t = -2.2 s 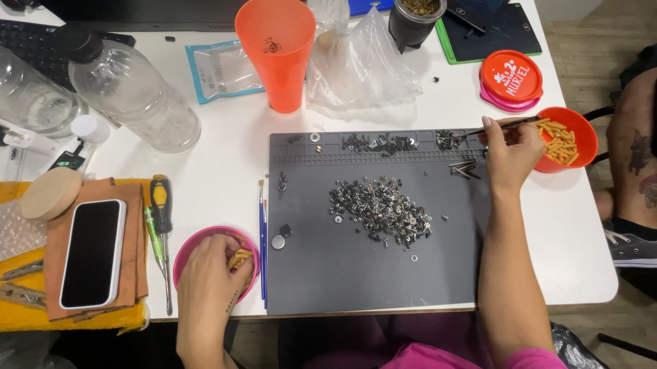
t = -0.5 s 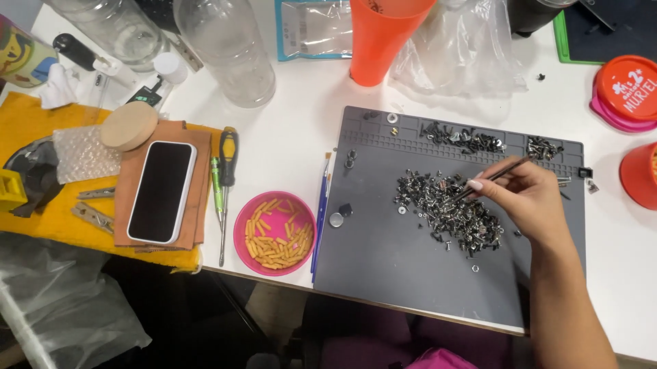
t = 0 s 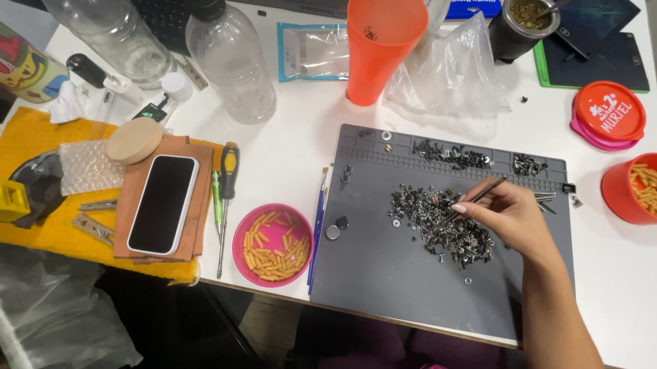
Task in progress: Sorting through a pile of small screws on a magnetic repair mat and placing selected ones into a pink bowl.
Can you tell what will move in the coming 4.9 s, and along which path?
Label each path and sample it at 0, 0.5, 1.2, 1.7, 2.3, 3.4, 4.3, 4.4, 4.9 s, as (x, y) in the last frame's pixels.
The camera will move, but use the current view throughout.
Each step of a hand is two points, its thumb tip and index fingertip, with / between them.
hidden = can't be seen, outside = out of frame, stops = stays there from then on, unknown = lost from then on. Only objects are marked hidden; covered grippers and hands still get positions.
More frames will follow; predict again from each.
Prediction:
black metal tweezers: (478, 197) (496, 195) (545, 229) (555, 249) (547, 254) (557, 228) (533, 155) (512, 167) (498, 183)
right hand: (458, 208)/(465, 204) (480, 202)/(485, 193) (538, 234)/(538, 226) (549, 252)/(551, 245) (538, 252)/(540, 248) (548, 225)/(552, 221) (518, 155)/(523, 151) (503, 166)/(507, 161) (486, 187)/(487, 183)

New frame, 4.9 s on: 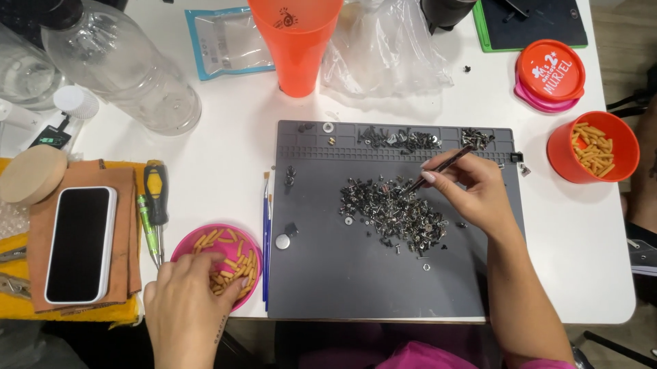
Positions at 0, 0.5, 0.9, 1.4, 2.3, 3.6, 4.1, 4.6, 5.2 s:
black metal tweezers: (437, 170) (412, 206) (428, 196) (423, 201) (472, 168) (495, 137) (533, 131) (535, 133) (437, 175)
left hand: (244, 284)/(219, 259) (239, 292)/(208, 267) (226, 290)/(200, 266) (236, 294)/(206, 266) (233, 296)/(202, 268) (229, 292)/(213, 272) (229, 298)/(211, 274) (222, 295)/(210, 278) (225, 292)/(214, 280)
right hand: (426, 176)/(427, 171) (402, 220)/(412, 226) (417, 206)/(417, 205) (411, 212)/(429, 222) (476, 160)/(472, 156) (495, 130)/(500, 130) (529, 124)/(530, 130) (532, 126)/(536, 134) (428, 183)/(437, 186)

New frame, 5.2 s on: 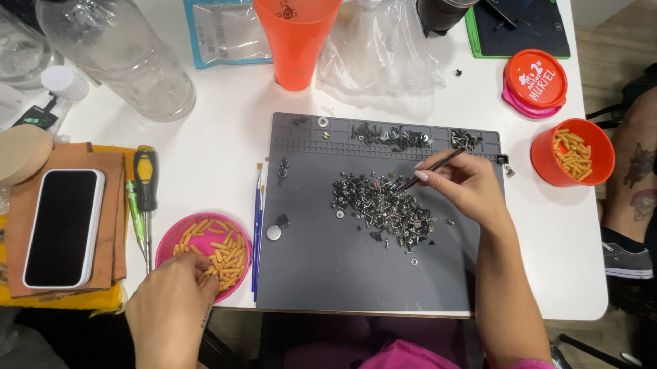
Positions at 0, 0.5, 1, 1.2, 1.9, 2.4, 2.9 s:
black metal tweezers: (430, 170) (421, 171) (415, 174) (412, 171) (416, 162) (418, 161) (414, 136)
right hand: (421, 177)/(430, 180) (409, 174)/(412, 172) (401, 181)/(399, 177) (401, 176)/(403, 173) (412, 160)/(412, 155) (420, 157)/(420, 152) (404, 134)/(404, 129)

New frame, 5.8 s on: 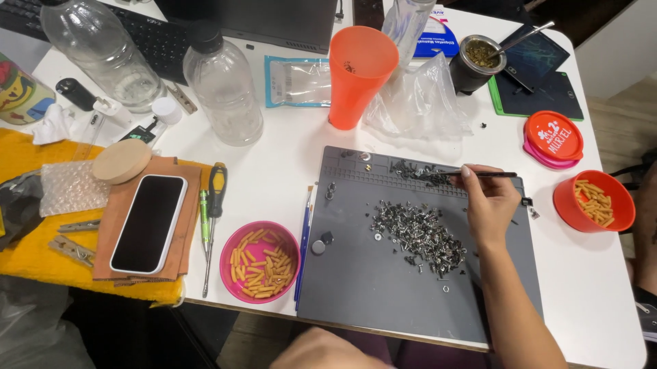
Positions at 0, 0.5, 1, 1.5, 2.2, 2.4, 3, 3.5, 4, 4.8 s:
black metal tweezers: (474, 174) (458, 168) (442, 184) (430, 197) (441, 195) (439, 194) (475, 174) (459, 170) (439, 194) (442, 195)
left hand: (367, 368)/(383, 352) (276, 268)/(279, 244) (284, 256)/(273, 239) (280, 254)/(276, 240) (277, 257)/(270, 242) stops
right hand: (464, 170)/(465, 169) (453, 164)/(452, 163) (434, 185)/(435, 182) (418, 198)/(419, 196) (431, 200)/(432, 196) (430, 196)/(429, 193) (471, 169)/(471, 168) (451, 169)/(451, 165) (427, 195)/(429, 193) (432, 191)/(434, 191)

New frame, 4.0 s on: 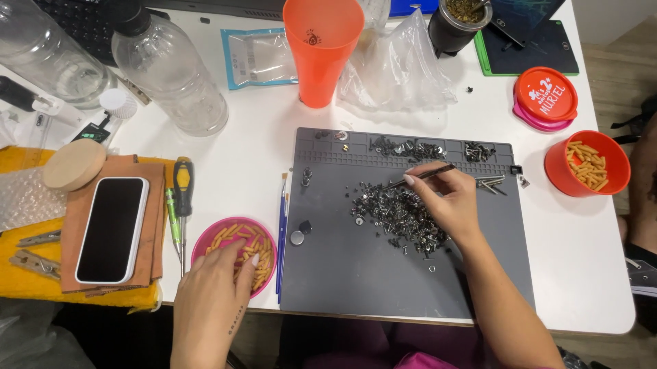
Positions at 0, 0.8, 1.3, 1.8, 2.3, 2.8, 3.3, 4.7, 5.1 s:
black metal tweezers: (419, 177) (422, 178) (440, 148) (430, 176) (425, 181) (437, 151) (447, 158) (447, 169) (459, 168)
right hand: (406, 179)/(409, 176) (412, 175)/(414, 175) (431, 144)/(431, 142) (420, 178)/(422, 177) (412, 185)/(412, 184) (427, 149)/(427, 147) (433, 158)/(436, 155) (437, 169)/(439, 166) (447, 170)/(448, 167)

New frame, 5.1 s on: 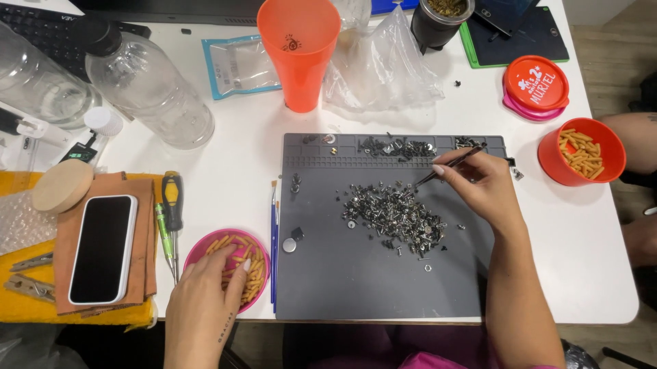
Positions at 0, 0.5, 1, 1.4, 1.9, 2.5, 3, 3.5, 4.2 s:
black metal tweezers: (449, 166) (425, 183) (413, 194) (409, 196) (415, 194) (419, 205) (421, 207) (459, 154) (461, 145)
right hand: (437, 168)/(438, 166) (412, 190)/(411, 190) (400, 203)/(397, 201) (396, 204)/(391, 201) (401, 203)/(401, 204) (408, 216)/(407, 219) (412, 219)/(412, 222) (452, 154)/(452, 148) (456, 141)/(455, 140)

